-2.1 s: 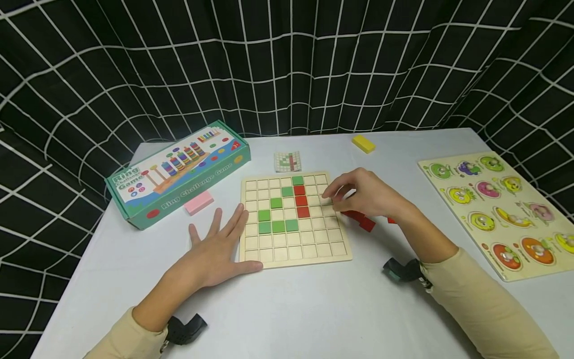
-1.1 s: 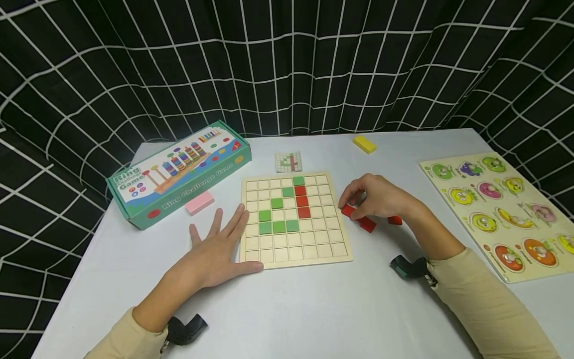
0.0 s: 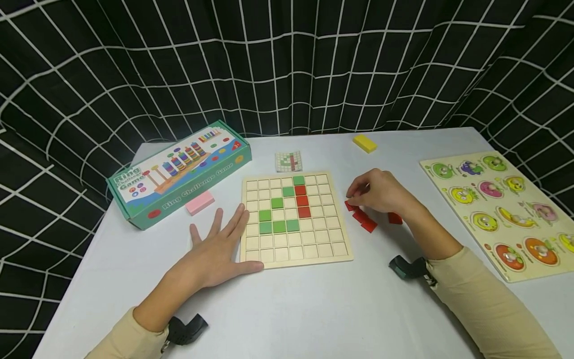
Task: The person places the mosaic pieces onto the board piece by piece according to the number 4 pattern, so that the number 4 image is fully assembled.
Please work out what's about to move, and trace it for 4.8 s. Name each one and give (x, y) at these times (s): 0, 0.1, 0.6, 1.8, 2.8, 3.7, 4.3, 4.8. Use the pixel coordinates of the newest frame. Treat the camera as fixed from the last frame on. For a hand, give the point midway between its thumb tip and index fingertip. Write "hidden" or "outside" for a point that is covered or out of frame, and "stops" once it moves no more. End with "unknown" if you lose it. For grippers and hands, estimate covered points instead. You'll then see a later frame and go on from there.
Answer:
red square mosaic tile: (351, 205) (351, 204) (351, 202) (345, 199) (319, 213) (306, 222) stops
right hand: (354, 201) (354, 202) (354, 204) (351, 199) (325, 215) (314, 226) stops

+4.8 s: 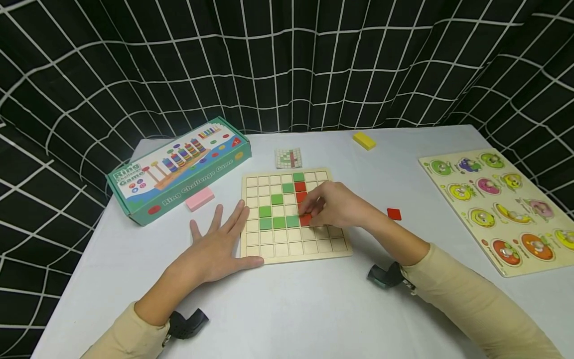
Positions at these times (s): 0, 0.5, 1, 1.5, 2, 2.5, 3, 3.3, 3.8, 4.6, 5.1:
red square mosaic tile: (362, 214) (362, 214) (362, 214) (362, 214) (362, 212) (363, 208) (363, 205) (363, 204) (357, 206) (329, 221) (316, 230)
right hand: (313, 222) (327, 216) (352, 208) (366, 211) (369, 212) (369, 208) (370, 206) (369, 206) (362, 208) (337, 224) (324, 233)

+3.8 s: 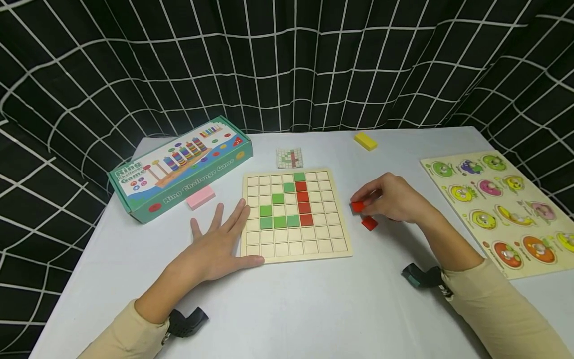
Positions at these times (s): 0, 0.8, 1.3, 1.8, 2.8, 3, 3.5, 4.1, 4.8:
red square mosaic tile: (358, 206) (330, 221) (316, 230) (311, 232) stops
right hand: (363, 208) (338, 224) (325, 233) (319, 235) (316, 234) (320, 229) (344, 229) (370, 232) (377, 228)

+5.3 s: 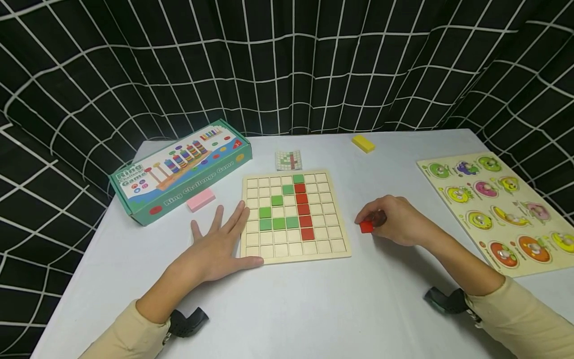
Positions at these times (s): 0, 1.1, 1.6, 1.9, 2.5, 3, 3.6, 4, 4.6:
red square mosaic tile: (366, 226) (357, 226) (343, 228) (333, 231) (319, 238) (311, 244) stops
right hand: (372, 229) (364, 227) (349, 229) (341, 233) (327, 240) (321, 245) (319, 249) (319, 249) (319, 244)

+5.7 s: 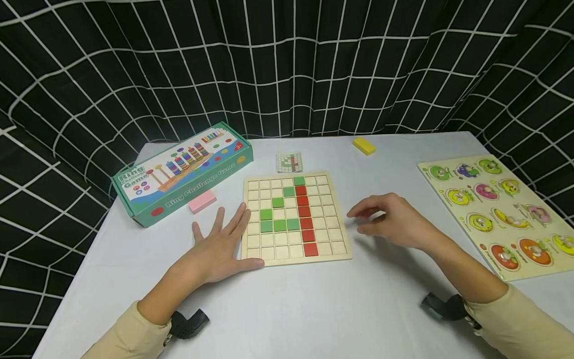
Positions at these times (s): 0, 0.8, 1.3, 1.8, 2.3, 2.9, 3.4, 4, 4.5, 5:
red square mosaic tile: (393, 218) (393, 218) (393, 218) (393, 218) (392, 218) (390, 217) (380, 213) (359, 210) (341, 212) (326, 217)
right hand: (359, 225) (387, 210) (394, 213) (394, 218) (395, 220) (394, 218) (385, 215) (365, 211) (346, 213) (334, 221)

